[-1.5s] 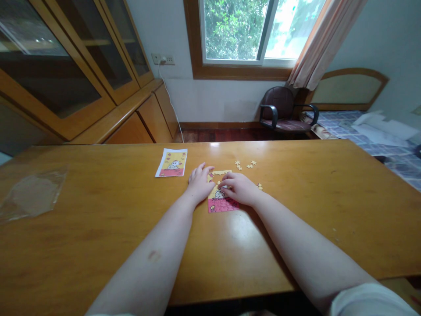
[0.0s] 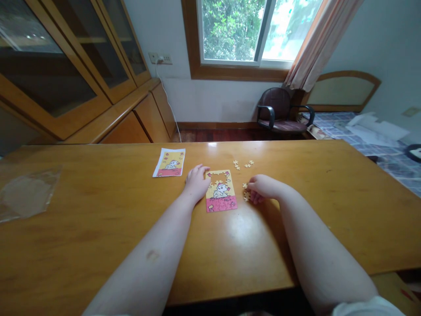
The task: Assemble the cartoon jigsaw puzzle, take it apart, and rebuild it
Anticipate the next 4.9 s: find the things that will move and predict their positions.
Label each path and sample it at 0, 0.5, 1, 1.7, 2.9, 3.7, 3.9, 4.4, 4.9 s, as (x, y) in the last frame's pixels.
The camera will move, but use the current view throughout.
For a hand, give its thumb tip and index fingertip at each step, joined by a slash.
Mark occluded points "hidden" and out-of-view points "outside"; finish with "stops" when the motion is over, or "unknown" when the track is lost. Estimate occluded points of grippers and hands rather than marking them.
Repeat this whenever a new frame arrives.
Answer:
small yellow jigsaw piece: (245, 186) (245, 186) (245, 186) (243, 188) (240, 182) (237, 181) (234, 179) (232, 178) (226, 181)
left hand: (206, 179)/(208, 170) (206, 179)/(208, 170) (206, 179)/(208, 170) (206, 179)/(208, 170) (206, 180)/(209, 170) (206, 179)/(209, 170) (206, 179)/(209, 170) (206, 180)/(209, 170) (220, 186)/(218, 181)
right hand: (248, 189)/(250, 195) (248, 192)/(252, 198) (247, 189)/(245, 185) (246, 191)/(244, 188) (243, 184)/(241, 182) (241, 186)/(241, 185) (238, 183)/(235, 182) (235, 180)/(232, 181) (229, 182)/(227, 183)

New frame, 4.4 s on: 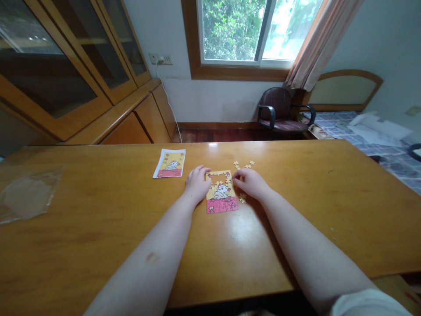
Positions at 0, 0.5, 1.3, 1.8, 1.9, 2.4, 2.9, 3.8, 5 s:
small yellow jigsaw piece: (232, 179) (227, 182) (224, 182) (224, 183) (224, 183) hidden hidden hidden hidden
small yellow jigsaw piece: (242, 200) (242, 200) (242, 200) (242, 200) (242, 200) (242, 200) (241, 199) (243, 182) (228, 183)
left hand: (207, 180)/(209, 171) (220, 187)/(219, 181) unknown
right hand: (235, 181)/(232, 181) (230, 182)/(228, 183) (228, 183)/(226, 182) (228, 182)/(226, 182) (229, 182)/(225, 182) (237, 184)/(233, 184) (244, 202)/(241, 198) (247, 183)/(245, 182) (232, 184)/(230, 183)

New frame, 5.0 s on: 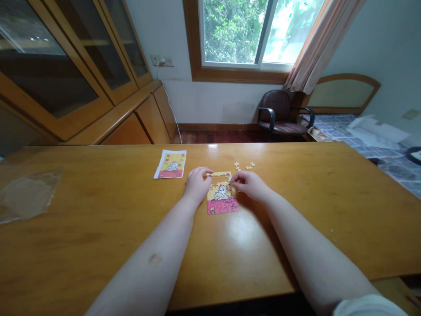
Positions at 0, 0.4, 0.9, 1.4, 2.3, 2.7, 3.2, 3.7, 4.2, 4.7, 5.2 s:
small yellow jigsaw piece: (230, 184) (221, 182) (222, 187) (226, 183) (218, 184) (215, 184) (214, 182) stops
right hand: (233, 185)/(231, 185) (226, 184)/(223, 183) (223, 189)/(224, 193) (227, 184)/(228, 183) (221, 188)/(218, 184) (219, 187)/(214, 184) (216, 185)/(216, 182) (216, 187)/(214, 183) (218, 178)/(215, 177) (215, 181)/(212, 180) (216, 179)/(213, 180)

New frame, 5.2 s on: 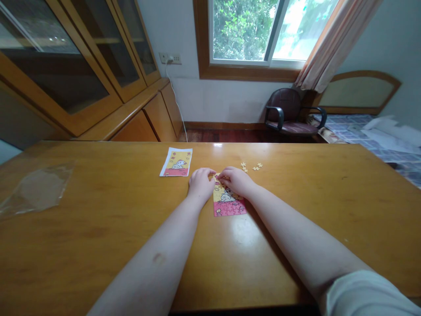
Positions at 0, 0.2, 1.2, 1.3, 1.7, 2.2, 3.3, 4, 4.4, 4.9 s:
right hand: (222, 179)/(218, 179) (227, 178)/(221, 181) (225, 180)/(218, 183) (228, 177)/(222, 177) (237, 199)/(241, 196) (238, 194)/(227, 192) (226, 189)/(225, 187) (225, 186)/(223, 185) (224, 186)/(221, 187) (230, 187)/(224, 189)

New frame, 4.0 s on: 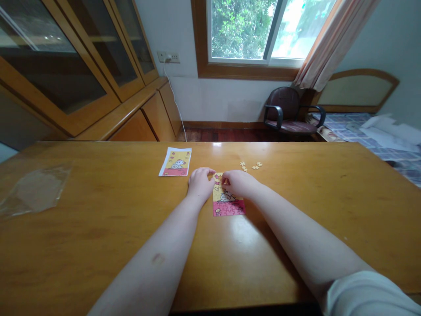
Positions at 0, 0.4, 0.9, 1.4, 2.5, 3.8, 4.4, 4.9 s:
small yellow jigsaw piece: hidden hidden hidden (246, 190) (231, 178) (217, 178) stops
right hand: (224, 185)/(223, 184) (224, 186)/(221, 186) (229, 186)/(224, 188) (247, 187)/(245, 184) (236, 183)/(231, 181) (221, 180)/(219, 179) (223, 176)/(219, 174) (222, 175)/(219, 174)

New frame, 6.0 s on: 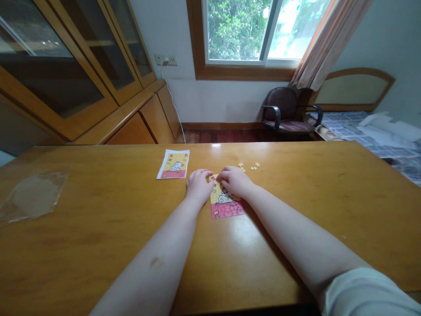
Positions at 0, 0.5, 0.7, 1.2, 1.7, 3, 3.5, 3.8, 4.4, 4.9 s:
small yellow jigsaw piece: hidden (242, 170) (241, 171) (238, 173) (229, 178) stops
right hand: (222, 180)/(216, 181) (242, 168)/(245, 169) (240, 174)/(242, 173) (241, 177)/(240, 174) (231, 178)/(229, 179) (231, 182)/(230, 180) (231, 180)/(231, 179) (230, 179)/(231, 179) (228, 178)/(232, 178) (231, 182)/(229, 179)

